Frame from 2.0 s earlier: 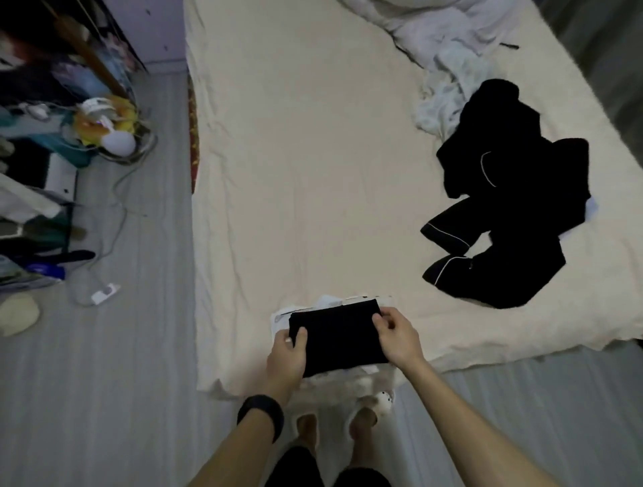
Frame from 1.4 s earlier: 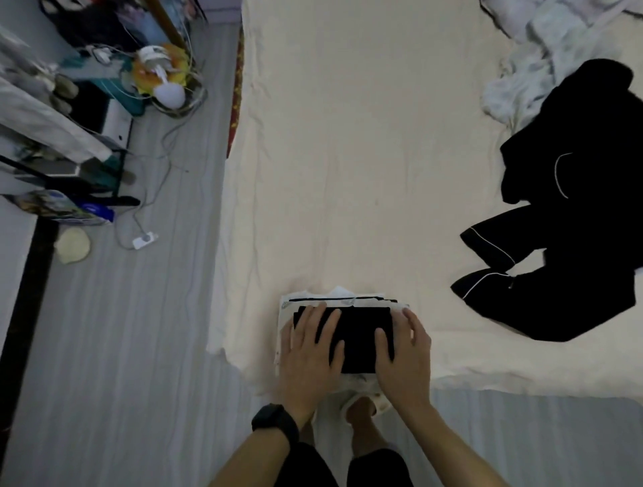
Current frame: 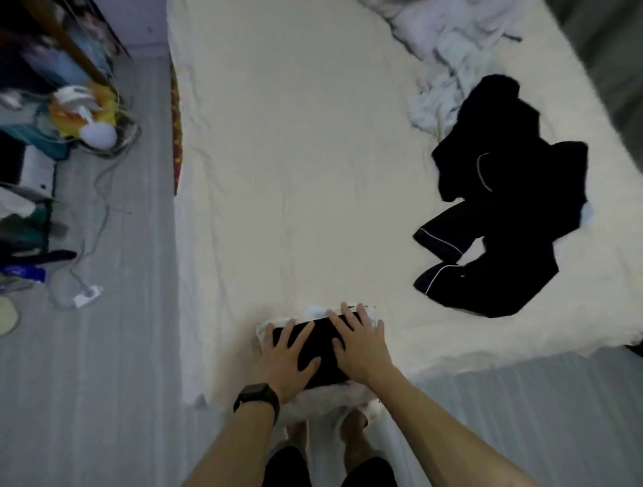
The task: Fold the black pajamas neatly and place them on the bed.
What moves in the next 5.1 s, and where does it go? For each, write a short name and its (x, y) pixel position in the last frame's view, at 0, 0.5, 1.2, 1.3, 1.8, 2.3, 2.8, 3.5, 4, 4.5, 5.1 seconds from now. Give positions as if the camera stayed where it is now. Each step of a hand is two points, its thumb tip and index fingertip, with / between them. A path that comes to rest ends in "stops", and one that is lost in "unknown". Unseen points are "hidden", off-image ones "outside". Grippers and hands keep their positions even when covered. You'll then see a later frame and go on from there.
black pajama top with white piping: (502, 239) (502, 239) (502, 239) (502, 239) (494, 236) (642, 181) hidden hidden hidden hidden outside
left hand: (317, 355)/(309, 322) (383, 266)/(383, 242) (581, 178)/(570, 162) (562, 186)/(548, 170) (533, 173)/(517, 172) outside unknown
right hand: (334, 335)/(331, 310) (519, 318)/(513, 285) outside (631, 244)/(624, 235) (553, 259)/(552, 253) outside/(639, 207) unknown

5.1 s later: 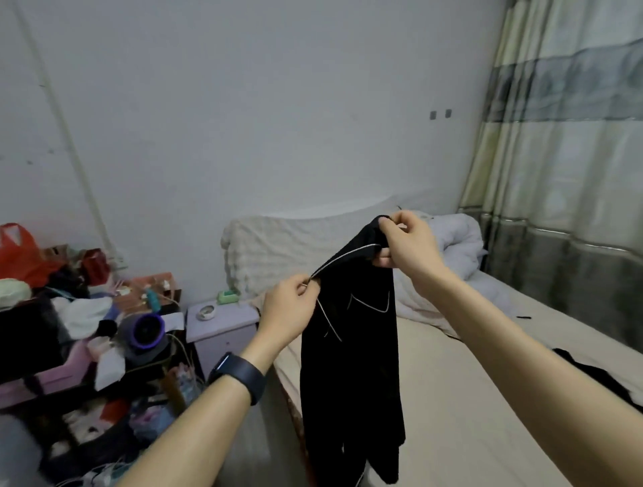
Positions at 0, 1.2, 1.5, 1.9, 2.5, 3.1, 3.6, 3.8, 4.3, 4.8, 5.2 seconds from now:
black pajama top with white piping: (352, 356) (418, 268) (411, 255) (394, 263) (378, 302) (369, 320) (376, 295) (383, 280) (396, 272) (397, 293) (385, 281)
left hand: (313, 281)/(311, 295) (439, 201)/(442, 203) (425, 195)/(429, 196) (387, 207)/(394, 211) (370, 252)/(376, 256) (367, 277)/(364, 273) (384, 241)/(378, 240) (391, 222)/(383, 222) (402, 207)/(399, 220) (399, 233)/(390, 239) (389, 232)/(379, 234)
right hand: (382, 222)/(385, 231) (433, 233)/(456, 227) (424, 244)/(428, 249) (444, 228)/(444, 232) (415, 293)/(413, 296) (387, 316)/(402, 313) (400, 289)/(411, 292) (428, 262)/(432, 271) (443, 232)/(437, 238) (432, 239)/(436, 261) (425, 255)/(436, 258)

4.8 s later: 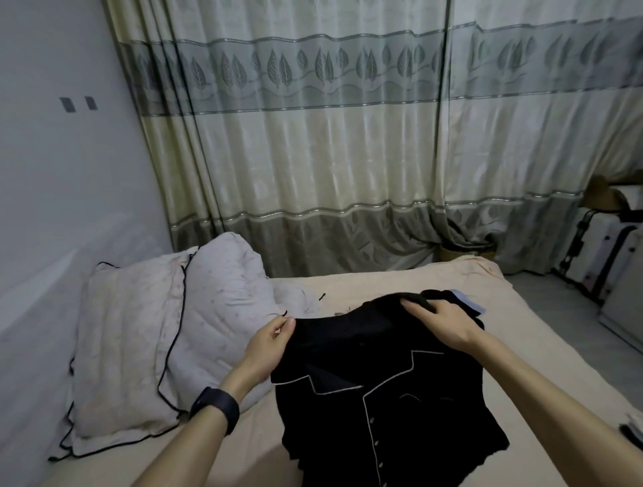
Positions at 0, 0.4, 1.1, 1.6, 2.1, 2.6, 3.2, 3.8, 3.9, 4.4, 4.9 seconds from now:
black pajama top with white piping: (377, 412) (348, 415) (319, 413) (302, 430) outside outside outside outside outside outside outside
left hand: (293, 319)/(288, 340) (307, 333)/(271, 349) (224, 385)/(238, 379) (216, 343)/(185, 360) outside outside outside (236, 397)/(221, 406) (247, 387)/(236, 395) outside outside
right hand: (401, 298)/(408, 323) (426, 330)/(432, 322) (408, 288)/(413, 305) (428, 291)/(434, 316) (490, 444)/outside outside outside (369, 387)/(379, 399) (366, 384)/(374, 394) outside outside

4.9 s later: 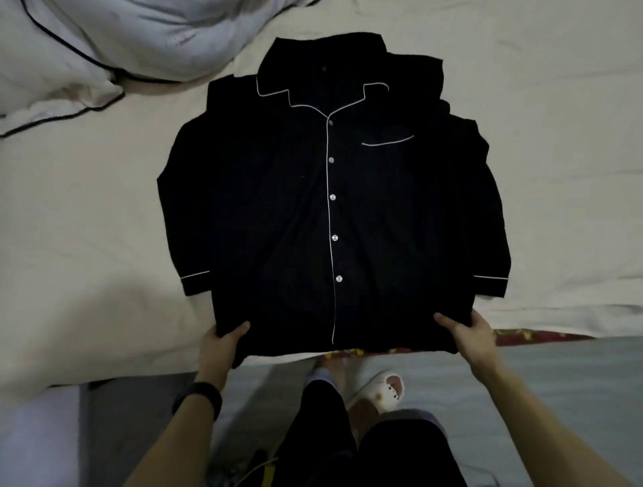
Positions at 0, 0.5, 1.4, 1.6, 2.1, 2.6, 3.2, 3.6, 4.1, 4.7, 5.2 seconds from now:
black pajama top with white piping: (334, 206) (334, 237) (325, 222) (334, 209) (378, 172) (424, 146) (453, 137) (458, 137) (485, 114) (504, 113) (572, 104)
left hand: (247, 322)/(236, 324) (218, 377)/(217, 373) (400, 239)/(405, 207) (426, 203)/(428, 172) (462, 152)/(448, 138) (486, 127)/(484, 115) (501, 111)/(499, 95) (513, 98)/(490, 100) (578, 130)/(577, 108) (588, 143)/(579, 107) outside
right hand: (434, 315)/(448, 309) (473, 356)/(481, 356) (480, 260)/(490, 268) (582, 213)/(586, 212) outside outside outside outside outside outside outside

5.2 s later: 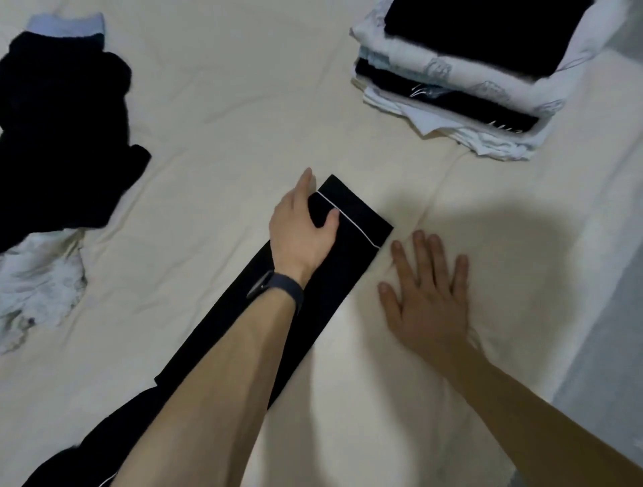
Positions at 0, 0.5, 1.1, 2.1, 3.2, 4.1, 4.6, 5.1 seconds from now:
black pajama top with white piping: (216, 351) outside outside outside outside outside outside outside
left hand: (333, 209)/(308, 175) (298, 244)/(295, 243) outside outside (131, 435)/(126, 441) outside outside outside
right hand: (388, 284)/(405, 243) (358, 252)/(367, 254) outside outside (214, 480)/(218, 481) outside outside outside

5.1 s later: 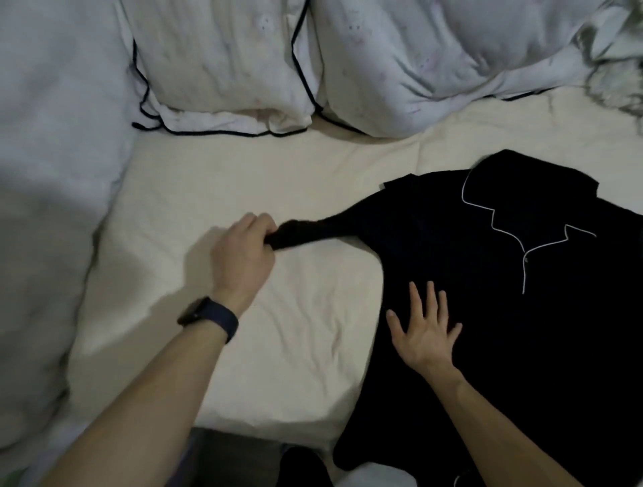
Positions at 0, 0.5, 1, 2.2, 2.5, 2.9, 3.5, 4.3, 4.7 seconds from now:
black pajama top with white piping: (512, 336) (502, 329) (486, 316) (501, 337) (521, 342) (496, 344) (496, 347) (507, 322) (507, 319)
left hand: (259, 245)/(268, 237) (194, 225)/(193, 210) (176, 189)/(171, 189) (294, 261)/(295, 238) (596, 436)/(602, 414) (456, 339)/(457, 296) (429, 326)/(423, 291) (384, 273)/(393, 259) (379, 278)/(387, 276)
right hand: (389, 310)/(413, 284) (375, 301)/(391, 275) (330, 193)/(334, 189) (357, 281)/(357, 255) (613, 393)/(599, 388) (614, 437)/(607, 443) (611, 465)/(634, 464) (446, 198)/(452, 205) (420, 180)/(424, 182)

